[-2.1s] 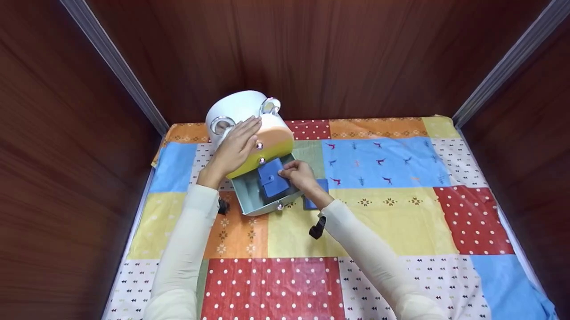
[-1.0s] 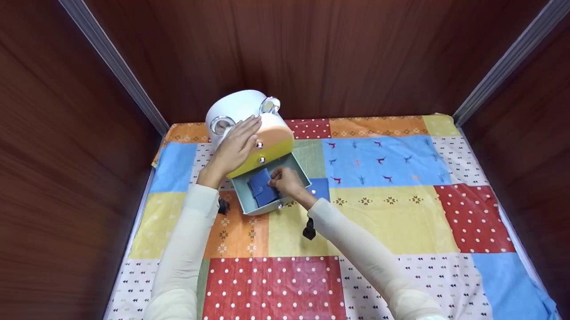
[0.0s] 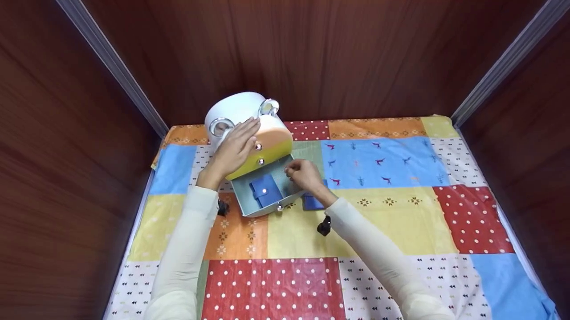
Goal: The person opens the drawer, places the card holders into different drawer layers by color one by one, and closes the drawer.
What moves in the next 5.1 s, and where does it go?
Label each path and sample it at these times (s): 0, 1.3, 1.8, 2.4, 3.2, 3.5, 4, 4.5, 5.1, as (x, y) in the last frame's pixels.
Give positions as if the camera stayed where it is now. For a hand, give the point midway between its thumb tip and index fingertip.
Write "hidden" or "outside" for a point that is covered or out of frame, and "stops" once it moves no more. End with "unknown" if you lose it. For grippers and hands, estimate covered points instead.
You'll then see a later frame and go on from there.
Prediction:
blue card holder: (313, 200) (313, 200) (313, 200) (316, 195) (317, 192) (317, 190) (319, 188) (322, 181) (320, 173)
right hand: (291, 168) (331, 176) (331, 182) (330, 186) (329, 182) (329, 179) (330, 175) (332, 169) (331, 162)

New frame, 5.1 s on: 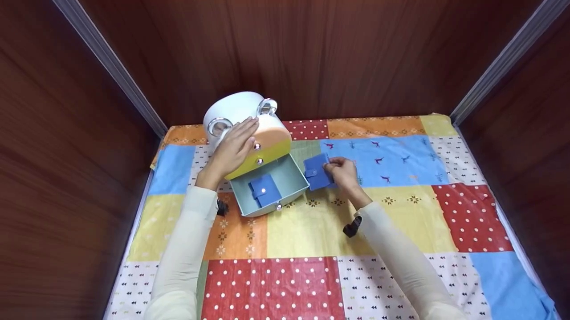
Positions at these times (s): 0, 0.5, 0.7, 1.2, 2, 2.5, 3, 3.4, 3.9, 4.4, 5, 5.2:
blue card holder: (319, 172) (320, 165) (319, 163) (310, 163) (290, 170) (283, 176) (280, 179) stops
right hand: (330, 161) (333, 153) (331, 151) (322, 152) (302, 159) (293, 164) (289, 167) (288, 168) (291, 168) (294, 167) (297, 183) (297, 192)

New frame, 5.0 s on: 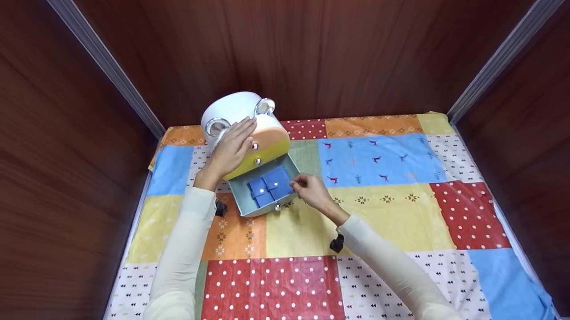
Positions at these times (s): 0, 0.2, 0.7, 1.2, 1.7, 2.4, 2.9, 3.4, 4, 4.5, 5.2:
pale green drawer: (268, 188) (268, 188) (268, 188) (268, 188) (268, 189) (268, 189) (267, 187) (266, 185) (264, 181) (263, 178) (261, 175)
right hand: (295, 183) (295, 191) (291, 205) (285, 210) (282, 209) (282, 208) (282, 205) (279, 202) (276, 195) (274, 189) (270, 184)

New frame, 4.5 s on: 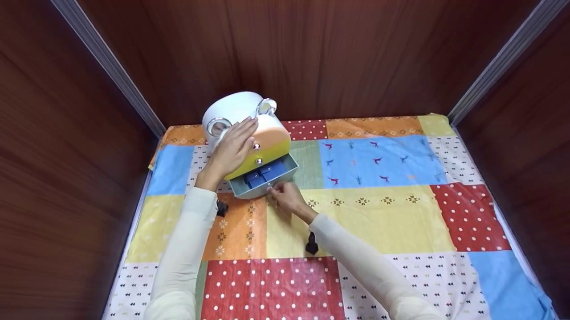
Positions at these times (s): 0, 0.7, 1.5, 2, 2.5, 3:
right hand: (274, 189) (271, 184) (269, 181) (268, 178) stops

